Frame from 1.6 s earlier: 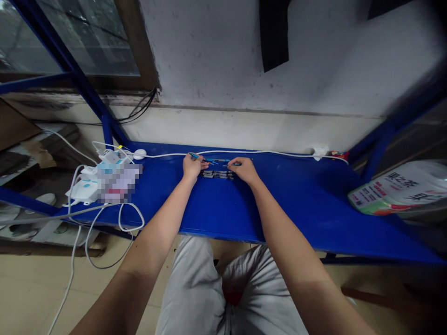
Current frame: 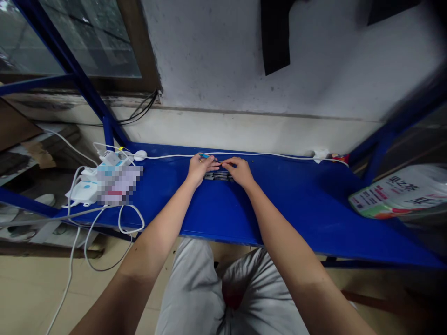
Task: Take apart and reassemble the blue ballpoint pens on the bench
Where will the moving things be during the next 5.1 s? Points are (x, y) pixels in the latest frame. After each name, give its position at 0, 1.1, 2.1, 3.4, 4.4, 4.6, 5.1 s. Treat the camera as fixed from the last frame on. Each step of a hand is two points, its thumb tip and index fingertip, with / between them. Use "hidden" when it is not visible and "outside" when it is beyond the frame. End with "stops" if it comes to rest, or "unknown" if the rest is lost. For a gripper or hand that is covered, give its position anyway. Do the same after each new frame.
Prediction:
blue ballpoint pen: (211, 159) (217, 162) (215, 163) (217, 162) (218, 162) (219, 162) (222, 163)
left hand: (216, 154)/(210, 157) (210, 163)/(210, 163) (204, 169)/(201, 168) (202, 163)/(205, 165) (217, 163)/(219, 165) (216, 162)/(220, 163) (212, 163)/(215, 164)
right hand: (223, 164)/(221, 163) (238, 166)/(233, 166) (239, 161)/(234, 163) (238, 163)/(235, 164) (223, 165)/(221, 166) (225, 164)/(222, 166) (230, 165)/(228, 166)

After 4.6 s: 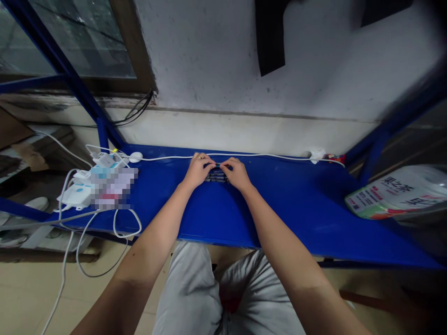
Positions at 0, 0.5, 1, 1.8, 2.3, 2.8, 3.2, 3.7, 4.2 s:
left hand: (213, 164)/(216, 165) (209, 165)/(212, 166) (208, 165)/(210, 167) (215, 166)/(220, 166) (204, 169)/(208, 169) (208, 170)/(212, 173) stops
right hand: (221, 166)/(219, 168) (227, 166)/(224, 168) (225, 167)/(224, 169) (222, 165)/(220, 167) (234, 164)/(229, 166) (233, 166)/(228, 167) stops

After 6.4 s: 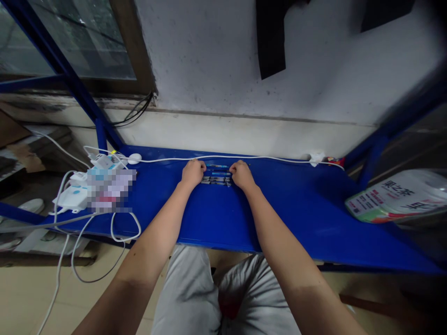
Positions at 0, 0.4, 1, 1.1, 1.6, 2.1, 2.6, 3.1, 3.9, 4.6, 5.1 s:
blue ballpoint pen: (217, 167) (215, 166) (208, 163) (208, 163) (202, 162) (200, 162) (197, 163) (196, 163) (205, 158) stops
blue ballpoint pen: (219, 174) (219, 174) (219, 174) (219, 174) (219, 174) (219, 174) (219, 174) (220, 173) (217, 163) (210, 158) (211, 158)
left hand: (202, 169)/(206, 171) (201, 171)/(205, 166) (194, 158)/(192, 158) (195, 158)/(193, 158) (200, 154)/(195, 157) (200, 153)/(192, 157) (193, 154)/(186, 157) (190, 157)/(185, 157) (207, 151)/(204, 153) (210, 151)/(206, 150) (210, 151)/(207, 151)
right hand: (236, 172)/(229, 173) (233, 170)/(228, 172) (232, 169)/(227, 170) (232, 169)/(227, 170) (229, 168)/(225, 169) (228, 167)/(224, 168) (226, 169)/(223, 168) (227, 173)/(224, 174) (224, 167)/(219, 166) (221, 167)/(215, 170) (219, 168)/(214, 170)

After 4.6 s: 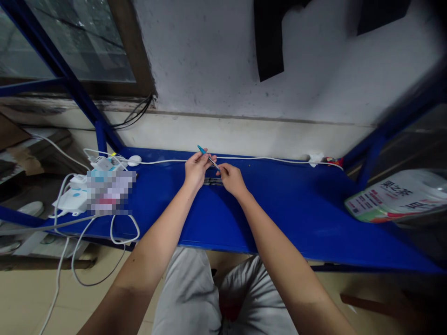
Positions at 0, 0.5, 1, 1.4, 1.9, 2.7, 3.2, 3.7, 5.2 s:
blue ballpoint pen: (205, 161) (204, 162) (204, 163) (203, 164) (204, 164) (212, 167) (214, 166) (213, 167) (214, 163)
blue ballpoint pen: (210, 159) (210, 159) (211, 161) (211, 161) (210, 161) (225, 159) (218, 161) (218, 161) (217, 167)
left hand: (209, 153)/(206, 151) (210, 153)/(207, 152) (209, 153)/(206, 153) (210, 154)/(206, 154) (211, 155)/(209, 155) (211, 159)/(208, 160) (192, 149)/(209, 155) (192, 149)/(211, 157) (206, 161)/(205, 159)
right hand: (220, 168)/(215, 171) (219, 170)/(214, 172) (217, 170)/(213, 173) (217, 171)/(213, 173) (215, 172)/(213, 176) (236, 154)/(222, 157) (237, 157)/(232, 159) (239, 156)/(228, 159) (228, 163)/(228, 161)

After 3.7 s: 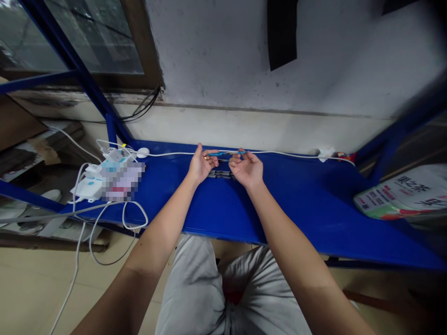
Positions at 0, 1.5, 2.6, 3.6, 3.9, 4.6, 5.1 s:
blue ballpoint pen: (225, 154) (223, 160) stops
left hand: (199, 141)/(218, 150) (212, 154)/(211, 152) (205, 157)/(209, 156) (207, 162)/(210, 157) (209, 162)/(211, 161) (207, 162)/(208, 159) (207, 165)/(211, 165)
right hand: (246, 149)/(235, 152) (234, 156)/(234, 154) (233, 161)/(228, 159) (233, 161)/(229, 161) (232, 163)/(229, 162) (236, 163)/(231, 159) (231, 169)/(228, 170)

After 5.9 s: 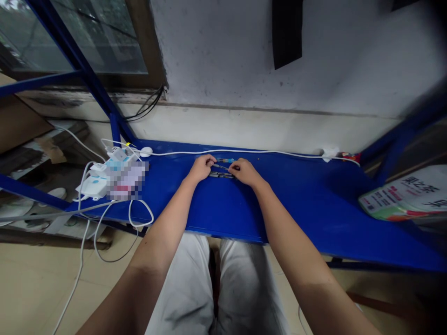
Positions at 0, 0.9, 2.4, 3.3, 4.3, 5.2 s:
black ballpoint pen: (221, 167) (219, 154) (217, 153) (218, 153) (220, 155) (221, 156)
left hand: (212, 162)/(217, 162) (217, 148)/(218, 151) (218, 148)/(217, 151) (219, 148)/(218, 153) (220, 151)/(216, 152) (223, 152)/(216, 151)
right hand: (230, 169)/(229, 171) (225, 160)/(226, 167) (223, 158)/(224, 165) (225, 160)/(223, 165) stops

